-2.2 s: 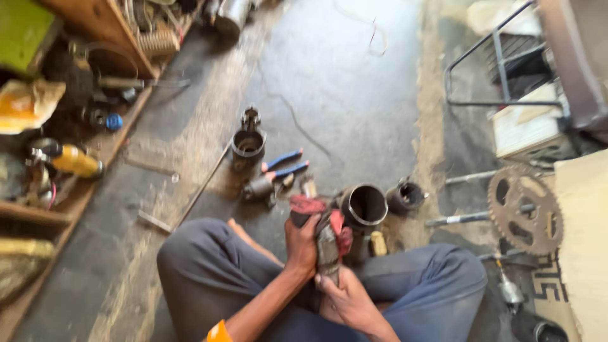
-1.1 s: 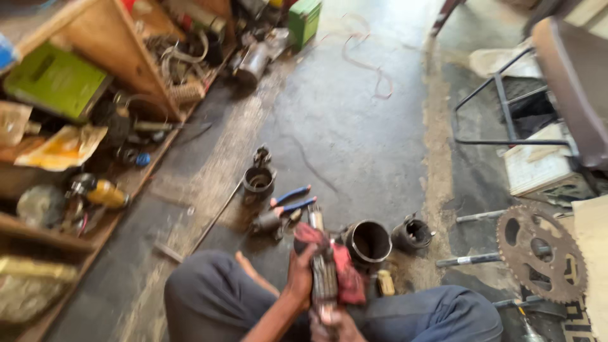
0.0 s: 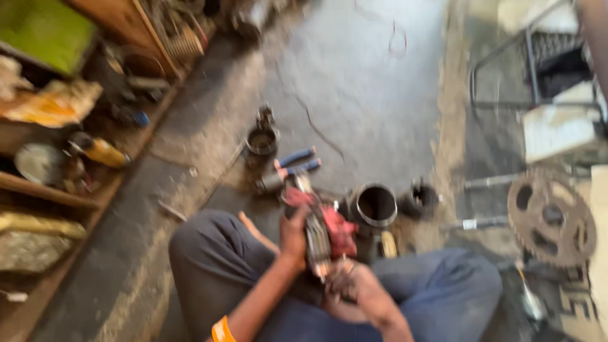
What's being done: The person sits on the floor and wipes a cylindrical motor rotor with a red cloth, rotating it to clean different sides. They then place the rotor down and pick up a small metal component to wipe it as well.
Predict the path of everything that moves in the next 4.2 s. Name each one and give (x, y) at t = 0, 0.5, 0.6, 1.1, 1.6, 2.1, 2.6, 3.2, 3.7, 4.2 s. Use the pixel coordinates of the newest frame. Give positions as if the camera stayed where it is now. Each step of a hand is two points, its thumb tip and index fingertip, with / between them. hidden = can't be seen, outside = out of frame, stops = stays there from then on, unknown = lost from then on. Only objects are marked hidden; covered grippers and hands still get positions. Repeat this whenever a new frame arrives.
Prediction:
cylindrical metal motor rotor: (314, 233) (309, 233) (308, 234) (314, 235) (325, 236) (326, 237) (327, 238) (326, 243) (326, 243) (332, 252)
red cloth: (323, 216) (310, 213) (309, 214) (313, 215) (316, 210) (318, 211) (320, 213) (325, 218) (337, 233) (328, 227)
small gray sandpaper piece: (340, 283) (334, 277) (330, 281) (324, 284) (327, 281) (327, 281) (325, 282) (326, 296) (330, 304) (329, 306)
left hand: (311, 206)/(322, 207) (301, 207)/(307, 201) (300, 206)/(307, 202) (306, 208)/(315, 208) (325, 220)/(326, 211) (329, 221)/(328, 214) (329, 226)/(329, 218) (325, 220)/(334, 217) (323, 215)/(334, 215) (332, 228)/(339, 222)
right hand: (340, 279)/(327, 276) (352, 258)/(320, 270) (352, 259)/(319, 270) (332, 271)/(312, 277) (319, 281)/(325, 294) (317, 283)/(323, 290) (316, 283)/(324, 296) (321, 288)/(330, 303) (331, 287)/(326, 302) (326, 299)/(330, 310)

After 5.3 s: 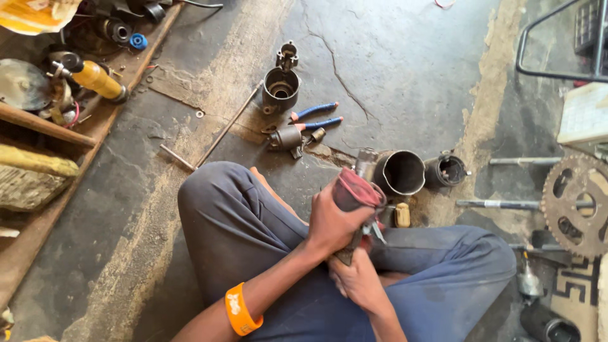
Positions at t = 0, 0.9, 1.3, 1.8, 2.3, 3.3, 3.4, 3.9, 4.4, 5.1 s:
cylindrical metal motor rotor: (355, 214) (322, 195) (321, 196) (324, 196) (330, 197) (341, 204) (342, 205) (352, 207) (359, 211) (360, 217)
red cloth: (357, 192) (343, 194) (341, 195) (342, 196) (330, 181) (335, 176) (335, 177) (352, 183) (357, 183) (370, 202)
small gray sandpaper piece: (343, 256) (383, 255) (389, 262) (392, 268) (338, 238) (345, 258) (345, 258) (345, 262) (351, 269) (344, 264)
left hand: (366, 207)/(360, 190) (310, 162)/(325, 173) (303, 161)/(323, 172) (308, 161)/(327, 170) (315, 164)/(329, 169) (335, 173)/(346, 179) (338, 173)/(348, 181) (353, 187)/(361, 181) (363, 192)/(369, 188) (364, 199)/(367, 190)
right hand: (327, 254)/(335, 272) (408, 274)/(384, 233) (391, 280)/(389, 229) (378, 267)/(376, 251) (361, 249)/(353, 236) (360, 246)/(329, 251) (362, 246)/(332, 251) (350, 253)/(338, 266) (351, 260)/(344, 270) (330, 258)/(335, 276)

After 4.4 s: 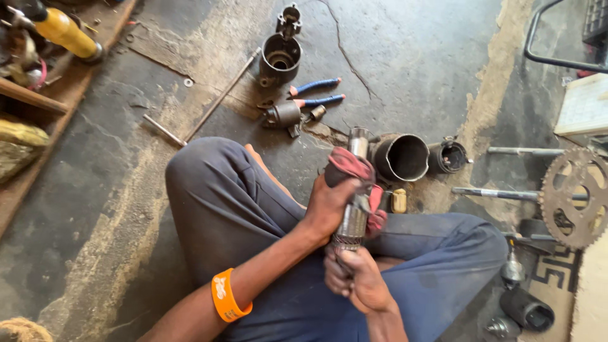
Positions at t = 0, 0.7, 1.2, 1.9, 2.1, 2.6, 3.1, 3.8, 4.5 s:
cylindrical metal motor rotor: (354, 202) (354, 207) (350, 203) (334, 197) (338, 196) (336, 196) (342, 196) (354, 210) (360, 221)
red cloth: (354, 173) (366, 194) (356, 185) (351, 187) (349, 183) (335, 170) (339, 169) (356, 181) (385, 232)
small gray sandpaper piece: (342, 260) (335, 255) (334, 248) (355, 258) (350, 257) (332, 248) (334, 247) (332, 269) (348, 283)
left hand: (360, 183)/(366, 178) (361, 190)/(364, 180) (363, 194)/(355, 180) (329, 161)/(343, 168) (334, 164)/(344, 168) (336, 167)/(345, 166) (350, 177)/(351, 170) (363, 194)/(365, 183) (369, 191)/(376, 188)
right hand: (342, 251)/(335, 261) (321, 248)/(325, 266) (320, 245)/(326, 259) (374, 236)/(343, 252) (374, 234)/(336, 237) (349, 247)/(326, 245) (329, 243)/(327, 249) (330, 257)/(327, 268) (354, 268)/(343, 282)

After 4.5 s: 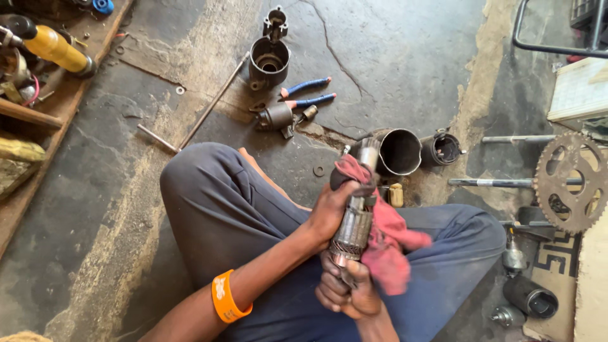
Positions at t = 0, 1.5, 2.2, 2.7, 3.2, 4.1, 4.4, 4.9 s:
cylindrical metal motor rotor: (355, 214) (346, 217) (318, 193) (314, 194) (373, 223) (349, 246) (338, 211) (339, 199)
red cloth: (380, 223) (364, 216) (346, 197) (343, 194) (371, 206) (348, 213) (333, 195) (337, 177)
small gray sandpaper piece: (346, 276) (328, 278) (369, 270) (376, 273) (383, 289) (400, 323) (362, 277) (347, 259)
left hand: (362, 183)/(370, 180) (351, 201)/(355, 186) (296, 159)/(326, 164) (292, 158)/(313, 153) (350, 216)/(362, 180) (315, 228)/(332, 212) (318, 195)/(322, 175) (333, 180)/(338, 173)
right hand: (351, 260)/(341, 275) (321, 264)/(321, 269) (366, 272)/(366, 246) (370, 285)/(362, 257) (370, 281)/(370, 271) (383, 304)/(392, 288) (402, 285)/(369, 269) (360, 244)/(333, 259)

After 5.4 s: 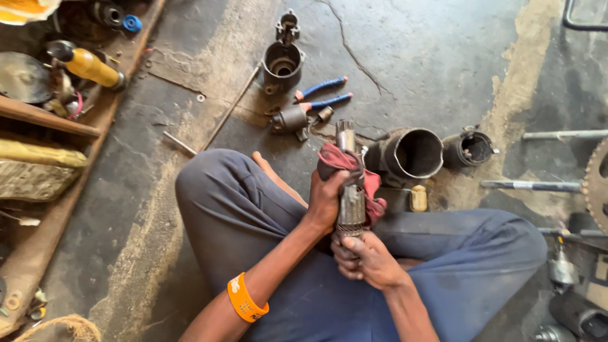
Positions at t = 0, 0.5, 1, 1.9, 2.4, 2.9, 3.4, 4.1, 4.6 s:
cylindrical metal motor rotor: (351, 192) (360, 199) (362, 203) (360, 207) (373, 206) (369, 207) (373, 210) (367, 206) (383, 207)
red cloth: (351, 173) (359, 176) (364, 183) (359, 181) (374, 186) (372, 187) (386, 193) (396, 211) (389, 196)
left hand: (346, 170)/(354, 164) (366, 185)/(371, 175) (365, 184)/(374, 178) (367, 193)/(369, 175) (387, 198)/(385, 178) (380, 199)/(385, 179) (389, 196)/(400, 189) (389, 209)/(389, 187) (397, 212)/(388, 180)
right hand: (343, 238)/(340, 247) (338, 241)/(345, 254) (343, 245)/(341, 256) (332, 244)/(339, 250) (342, 244)/(347, 231) (346, 248)/(344, 242) (343, 250)/(344, 256) (334, 237)/(333, 232) (347, 228)/(352, 231)

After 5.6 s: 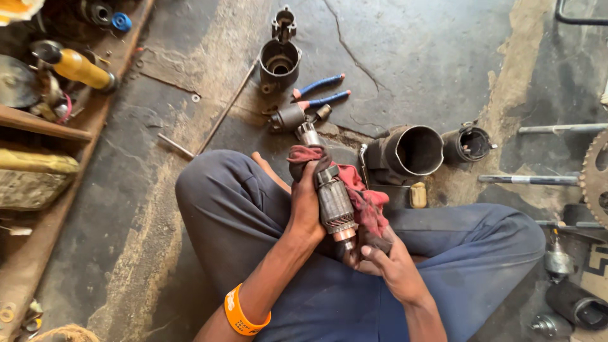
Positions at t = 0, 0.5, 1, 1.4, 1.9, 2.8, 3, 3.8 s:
cylindrical metal motor rotor: (331, 192) (337, 185) (338, 186) (338, 186) (360, 189) (373, 207) (365, 208) (357, 194)
red cloth: (351, 188) (351, 182) (342, 172) (325, 160) (346, 164) (374, 188) (388, 207) (353, 175)
small gray sandpaper piece: (373, 246) (397, 238) (358, 225) (350, 226) (358, 237) (357, 252) (361, 266) (359, 252)
left hand: (317, 160)/(328, 160) (321, 155)/(330, 156) (321, 155)/(332, 157) (332, 160)/(333, 156) (351, 174)/(360, 159) (386, 209)/(387, 190) (368, 190)/(383, 172) (364, 179)/(363, 164)
right hand: (364, 249)/(366, 211) (387, 244)/(393, 218) (373, 230)/(370, 216) (356, 223)/(359, 212) (370, 233)/(353, 237) (346, 248)/(358, 262) (364, 259)/(356, 271) (351, 241)/(360, 255)

